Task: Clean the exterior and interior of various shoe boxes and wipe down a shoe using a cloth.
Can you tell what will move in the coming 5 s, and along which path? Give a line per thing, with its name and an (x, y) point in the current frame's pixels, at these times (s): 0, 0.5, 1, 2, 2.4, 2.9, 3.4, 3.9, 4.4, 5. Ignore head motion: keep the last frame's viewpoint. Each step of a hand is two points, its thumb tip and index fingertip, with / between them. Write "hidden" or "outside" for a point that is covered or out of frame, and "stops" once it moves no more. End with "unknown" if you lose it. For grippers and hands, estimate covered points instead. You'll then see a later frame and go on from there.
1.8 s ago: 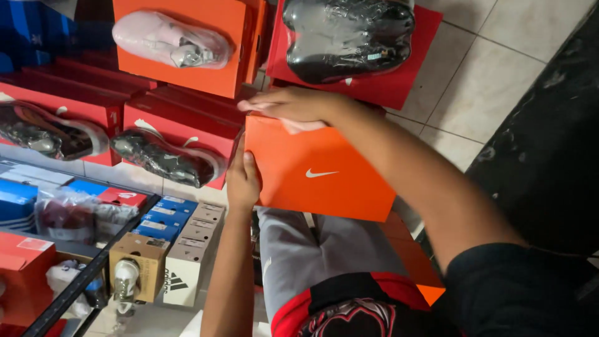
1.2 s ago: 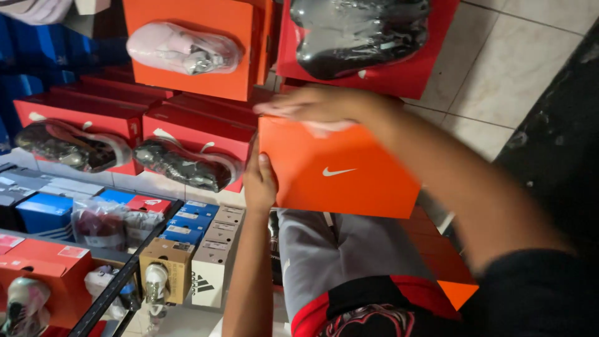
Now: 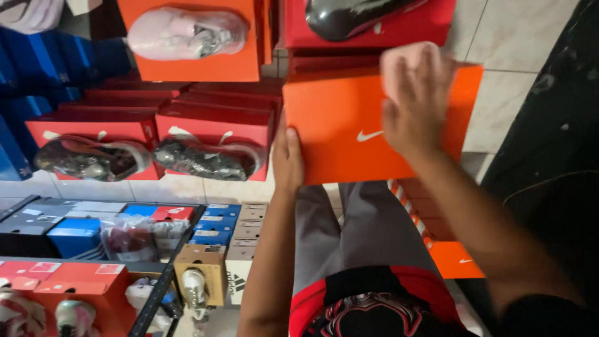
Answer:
orange Nike shoe box: (376, 128) (374, 129) (375, 123) (365, 123) (359, 124) (356, 129) (355, 131) (359, 123) (365, 120) (368, 124)
pink cloth: (410, 64) (430, 98) (455, 108) (395, 133) (403, 87) (463, 97) (474, 90) (461, 164) (392, 174) (373, 172)
left hand: (286, 132)/(283, 110) (252, 136)/(282, 113) (255, 129)/(288, 113) (281, 127)/(269, 110) (290, 126)/(272, 118) (300, 125)/(273, 119) (300, 125)/(277, 121) (296, 123)/(282, 113) (305, 120)/(277, 110) (306, 123)/(276, 115)
right hand: (385, 100)/(386, 65) (391, 116)/(409, 83) (421, 122)/(430, 100) (393, 153)/(374, 135) (390, 101)/(397, 80) (467, 78)/(467, 52) (488, 73)/(472, 46) (442, 168)/(477, 155) (421, 168)/(409, 161) (399, 167)/(388, 157)

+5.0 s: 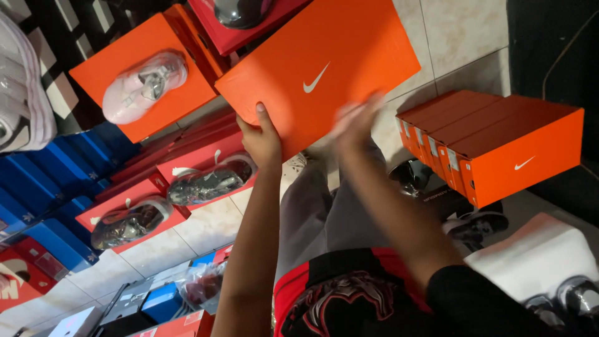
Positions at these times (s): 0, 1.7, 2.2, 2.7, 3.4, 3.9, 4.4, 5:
orange Nike shoe box: (318, 73) (311, 70) (321, 72) (312, 74) (304, 71) (309, 73) (306, 74) (314, 71)
pink cloth: (356, 117) (311, 156) (238, 112) (316, 27) (319, 24) (229, 110) (214, 93) (207, 85)
left hand: (259, 100)/(237, 110) (241, 120)/(230, 108) (254, 130)/(247, 114) (242, 123)/(235, 111) (245, 128)/(231, 116) (264, 122)/(238, 113) (241, 113)/(227, 98) (236, 109)/(231, 98)
right hand: (376, 98)/(364, 95) (319, 156)/(307, 151) (256, 133)/(240, 127) (321, 66)/(311, 32) (315, 69)/(305, 38) (288, 42)/outside (284, 42)/(286, 11) (294, 41)/(292, 7)

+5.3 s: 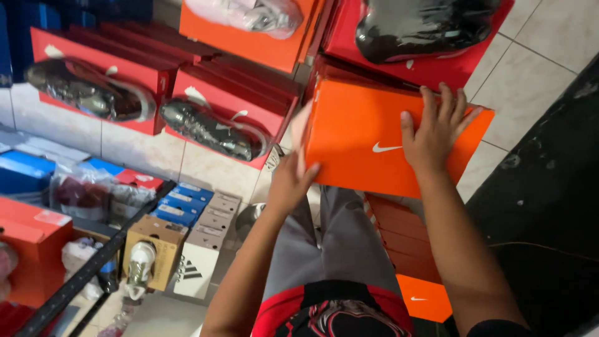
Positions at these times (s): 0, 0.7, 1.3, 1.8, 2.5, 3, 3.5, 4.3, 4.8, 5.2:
orange Nike shoe box: (391, 140) (420, 96) (413, 84) (414, 80) (403, 83) (398, 80) (399, 84) (401, 83) (396, 83) (404, 87)
pink cloth: (300, 131) (358, 42) (383, 164) (487, 11) outside (541, 12) outside (524, 13) (538, 17) outside
left hand: (322, 165)/(301, 148) (376, 75)/(383, 81) (396, 153)/(391, 126) (470, 71)/(490, 60) (488, 21)/(498, 9) (553, 45)/(577, 13) (483, 33)/outside (510, 59)/(545, 34) (531, 72)/(547, 54) outside
right hand: (406, 110)/(424, 86) (532, 111)/(523, 78) (506, 97)/(524, 65) (512, 96)/(530, 60) (514, 84)/(523, 66) (528, 78)/(518, 37) (525, 82)/(517, 49) (528, 79)/(532, 44) (528, 80)/(518, 40) (515, 88)/(529, 44)

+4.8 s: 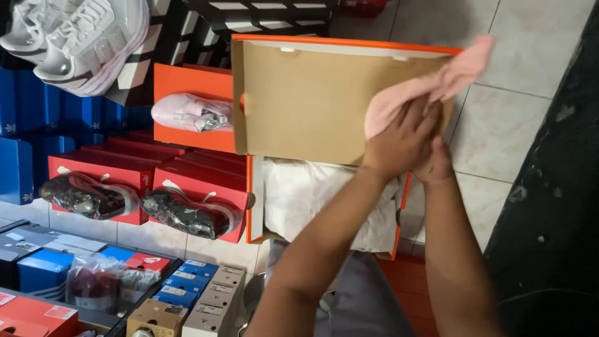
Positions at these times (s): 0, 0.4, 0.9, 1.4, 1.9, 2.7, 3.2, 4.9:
orange Nike shoe box: (328, 154) (337, 156) (339, 156) (339, 155) (335, 149) (336, 198) (340, 206) outside
pink cloth: (416, 89) (267, 66) (270, 59) (352, 80) (421, 87) (238, 276) (255, 248) outside
left hand: (430, 131)/(437, 115) (312, 91)/(307, 68) (305, 93)/(308, 72) (370, 104)/(364, 87) (394, 108)/(400, 101) (248, 256)/(250, 262) (270, 221)/(274, 205) outside
right hand: (436, 136)/(420, 104) (432, 143)/(431, 105) (431, 144)/(433, 109) (429, 142)/(430, 106) (432, 143)/(430, 110) (406, 213)/(418, 191) (397, 209)/(406, 208) unknown

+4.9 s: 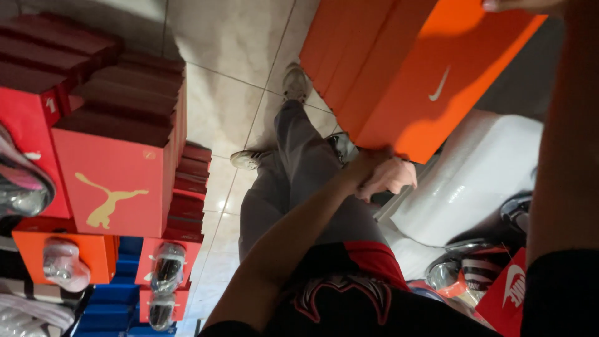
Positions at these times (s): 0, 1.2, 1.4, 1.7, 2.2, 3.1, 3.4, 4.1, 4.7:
orange Nike shoe box: (440, 80) (477, 46) (449, 78) stops
pink cloth: (391, 176) (349, 187) (288, 219) (194, 293) (163, 286) (193, 230) (188, 245) outside (156, 322)
black shoe in plastic wrap: (168, 268) (168, 268) (168, 268) (168, 268) (168, 268) (172, 272) (158, 306) outside outside
left hand: (392, 150)/(392, 155) (350, 164)/(341, 147) (270, 203)/(280, 193) (170, 300)/(175, 276) (162, 312)/(164, 279) (166, 281)/(172, 278) (146, 324)/(151, 318) outside outside/(143, 333)

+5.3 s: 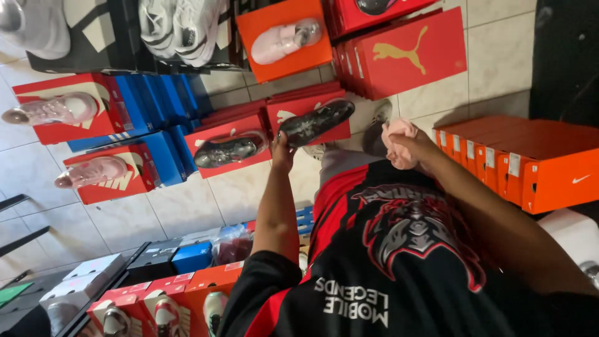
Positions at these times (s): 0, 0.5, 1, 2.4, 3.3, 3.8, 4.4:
pink cloth: (399, 142) (409, 137) (551, 142) outside outside outside outside
black shoe in plastic wrap: (316, 123) (307, 121) (396, 132) hidden hidden hidden hidden
left hand: (281, 127)/(280, 126) (279, 124)/(263, 124) (473, 109)/(480, 97) outside/(541, 306) outside outside outside
right hand: (389, 138)/(394, 134) (404, 129)/(407, 124) (562, 138)/(558, 129) outside outside outside outside

